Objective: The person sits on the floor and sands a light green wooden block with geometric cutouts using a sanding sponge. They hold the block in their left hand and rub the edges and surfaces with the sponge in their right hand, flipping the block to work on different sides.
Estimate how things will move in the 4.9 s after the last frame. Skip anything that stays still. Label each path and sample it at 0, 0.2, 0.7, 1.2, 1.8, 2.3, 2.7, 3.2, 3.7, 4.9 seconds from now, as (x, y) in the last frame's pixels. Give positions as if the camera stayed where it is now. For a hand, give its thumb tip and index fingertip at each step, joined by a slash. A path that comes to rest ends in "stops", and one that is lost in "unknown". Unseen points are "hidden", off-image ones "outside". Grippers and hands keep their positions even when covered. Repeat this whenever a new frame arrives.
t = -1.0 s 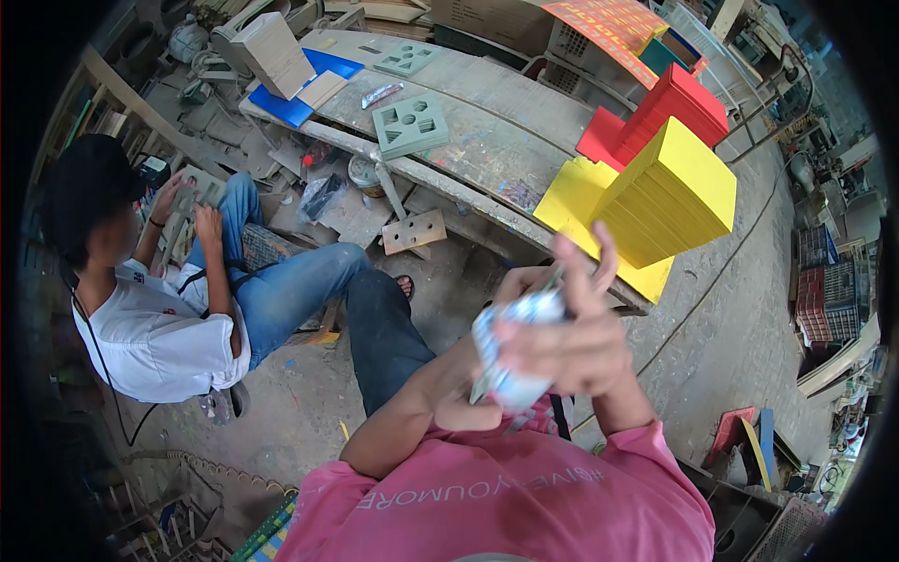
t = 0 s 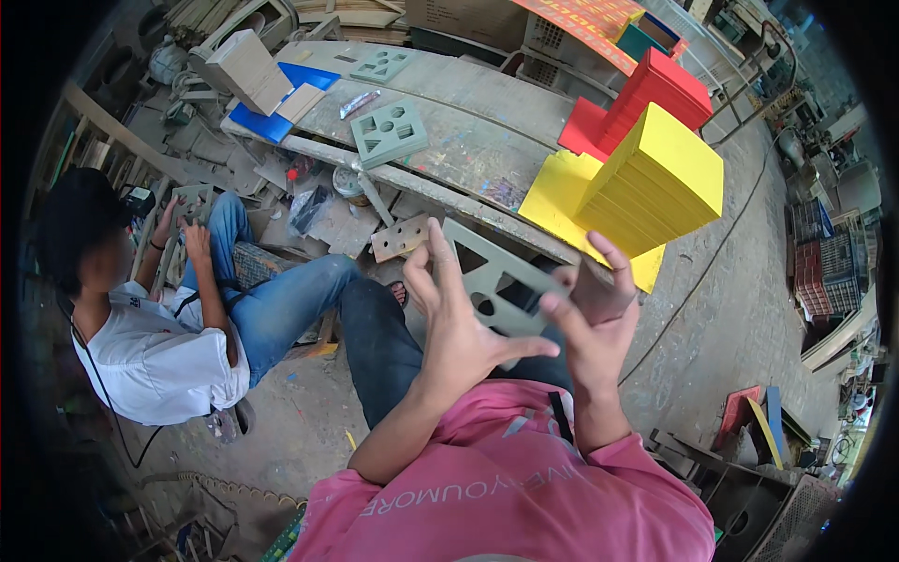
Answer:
light green wooden plate with geometric cutouts: (501, 285) (514, 327) (503, 324) (505, 324) (500, 343) (521, 270) (514, 333) (532, 279) (525, 270) (498, 352)
brown sandpaper with blue-white backing: (596, 292) (613, 248) (598, 233) (523, 250) (512, 294) (508, 357) (541, 292) (503, 385) (493, 367) (637, 377)
left hand: (553, 342)/(433, 227) (500, 353)/(493, 255) (505, 382)/(525, 271) (514, 389)/(517, 259) (515, 383)/(520, 281) (523, 390)/(530, 259) (536, 396)/(542, 260) (538, 366)/(546, 250) (517, 388)/(534, 263) (497, 404)/(534, 286)
right hand: (545, 305)/(594, 230) (564, 282)/(584, 214) (592, 249)/(586, 227) (533, 261)/(507, 230) (523, 300)/(483, 292) (533, 329)/(493, 320) (538, 277)/(512, 263) (526, 308)/(499, 296) (540, 324)/(498, 326) (578, 320)/(586, 316)

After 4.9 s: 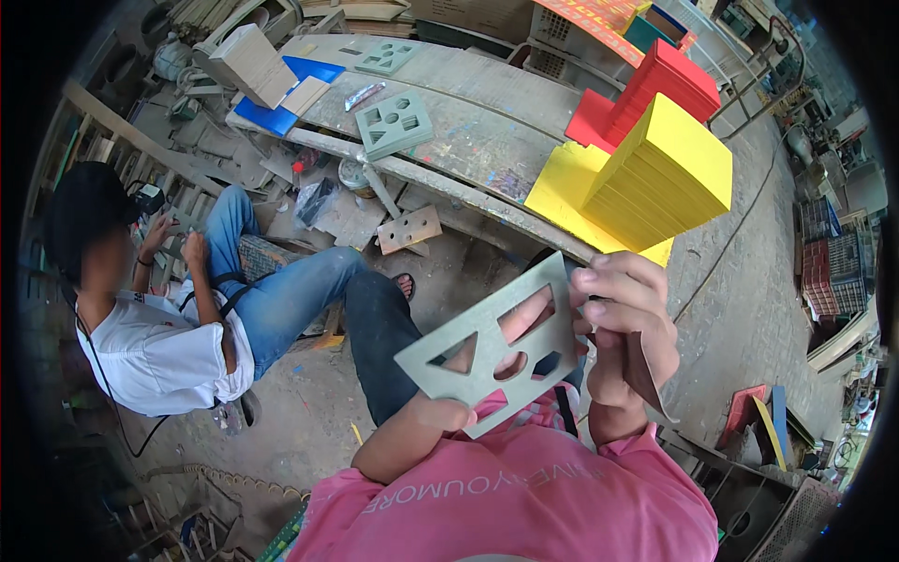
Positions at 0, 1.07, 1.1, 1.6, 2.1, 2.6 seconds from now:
light green wooden plate with geometric cutouts: (499, 344) (516, 309) (520, 303) (527, 356) (530, 330) (548, 342)
brown sandpaper with blue-white backing: (642, 372) (587, 467) (587, 451) (614, 284) (607, 273) (636, 324)
left hand: (497, 398)/(537, 276) (514, 400)/(524, 252) (512, 405)/(526, 255) (526, 430)/(541, 270) (529, 397)/(536, 278) (494, 306)/(509, 275)
right hand: (582, 312)/(589, 307) (520, 433)/(509, 423) (530, 391)/(522, 373) (574, 277)/(567, 236) (568, 283)/(578, 245) (597, 317)/(607, 291)

